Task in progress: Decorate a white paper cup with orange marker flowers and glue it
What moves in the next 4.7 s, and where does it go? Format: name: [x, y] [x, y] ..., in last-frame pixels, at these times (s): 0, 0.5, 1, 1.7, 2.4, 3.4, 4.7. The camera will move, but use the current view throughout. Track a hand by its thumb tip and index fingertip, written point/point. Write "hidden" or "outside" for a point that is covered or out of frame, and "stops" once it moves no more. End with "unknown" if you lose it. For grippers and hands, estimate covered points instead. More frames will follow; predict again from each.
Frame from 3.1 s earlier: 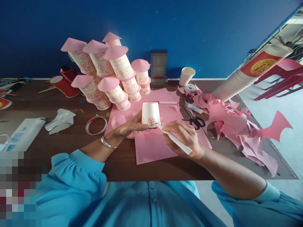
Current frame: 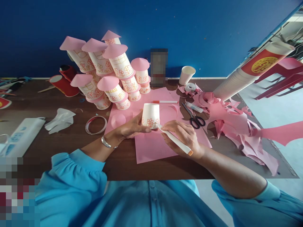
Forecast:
white marker with orange end: [175, 140] [176, 141] [176, 142] [172, 145] [172, 145] [174, 146] [173, 140]
left hand: [151, 131]/[156, 114] [151, 131]/[155, 114] [159, 132]/[157, 105] [160, 132]/[156, 111] [159, 134]/[157, 111] [159, 134]/[157, 111] [156, 131]/[158, 107]
right hand: [163, 132]/[162, 132] [164, 133]/[162, 134] [163, 134]/[162, 134] [161, 136]/[159, 136] [160, 135]/[159, 136] [162, 136]/[159, 137] [162, 133]/[160, 129]

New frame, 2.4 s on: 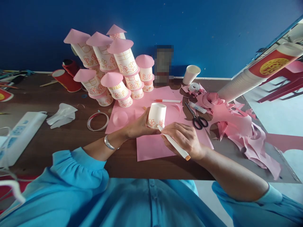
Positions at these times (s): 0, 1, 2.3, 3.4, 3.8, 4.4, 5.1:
white paper cup with drawn flowers: [157, 116] [157, 116] [156, 113] [155, 114] [155, 114] [155, 109] [154, 112]
white marker with orange end: [175, 144] [177, 146] [177, 139] [166, 74] [186, 98] [181, 134] [180, 142]
left hand: [162, 133]/[160, 110] [162, 133]/[160, 110] [159, 130]/[161, 106] [156, 128]/[160, 110] [154, 127]/[160, 109] [154, 121]/[159, 108] [157, 127]/[160, 111]
right hand: [163, 134]/[162, 135] [165, 135]/[162, 136] [166, 132]/[164, 128] [166, 81]/[160, 80] [176, 98]/[172, 86] [171, 129]/[167, 120] [169, 135]/[165, 129]

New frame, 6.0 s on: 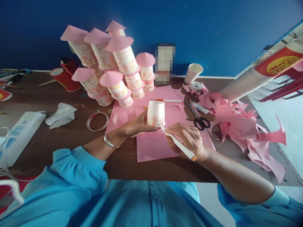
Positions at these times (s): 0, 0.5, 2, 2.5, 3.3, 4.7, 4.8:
left hand: [159, 130]/[163, 109] [160, 130]/[163, 108] [160, 131]/[164, 109] [159, 131]/[164, 110] [159, 131]/[164, 109] [158, 131]/[164, 116] [158, 131]/[164, 114]

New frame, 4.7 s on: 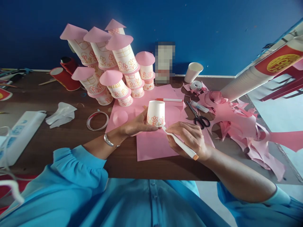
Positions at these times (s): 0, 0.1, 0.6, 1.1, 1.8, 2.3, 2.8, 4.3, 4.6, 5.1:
white marker with orange end: [180, 143] [180, 143] [182, 145] [179, 145] [182, 137] [183, 144] [181, 144] [179, 145] [183, 144] [181, 143]
left hand: [158, 130]/[164, 115] [158, 130]/[164, 113] [160, 130]/[165, 109] [160, 131]/[164, 107] [157, 126]/[163, 108] [159, 131]/[163, 117] [160, 131]/[163, 116] [160, 132]/[163, 108] stops
right hand: [169, 134]/[167, 135] [169, 133]/[167, 135] [170, 135]/[167, 137] [167, 136]/[165, 137] [170, 131]/[168, 124] [171, 136]/[167, 133] [169, 135]/[166, 135] [167, 136]/[165, 137] [170, 134]/[168, 135] [170, 134]/[169, 137]

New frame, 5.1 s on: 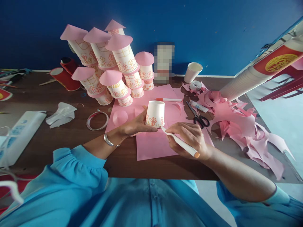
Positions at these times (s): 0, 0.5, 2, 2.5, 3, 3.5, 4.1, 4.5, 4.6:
left hand: [159, 131]/[163, 106] [159, 131]/[162, 104] [159, 129]/[163, 107] [159, 129]/[163, 109] [159, 129]/[162, 104] [158, 126]/[163, 106] [159, 129]/[163, 110] [158, 130]/[164, 114] [158, 130]/[164, 114]
right hand: [169, 134]/[168, 136] [169, 135]/[166, 136] [170, 135]/[168, 135] [169, 134]/[166, 133] [168, 134]/[166, 134] [171, 132]/[169, 129] [171, 134]/[168, 131] [169, 134]/[166, 133] [169, 135]/[166, 133]

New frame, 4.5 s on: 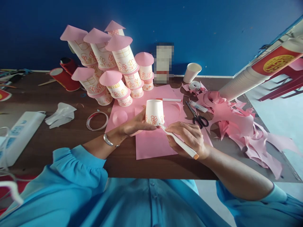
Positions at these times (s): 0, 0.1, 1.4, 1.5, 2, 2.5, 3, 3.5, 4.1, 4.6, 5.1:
left hand: [158, 129]/[163, 114] [158, 129]/[164, 114] [157, 131]/[164, 110] [157, 131]/[164, 110] [157, 131]/[165, 113] [157, 132]/[163, 107] [157, 131]/[163, 107] [156, 132]/[164, 109] [156, 132]/[164, 109] [155, 131]/[163, 114] [156, 131]/[163, 112]

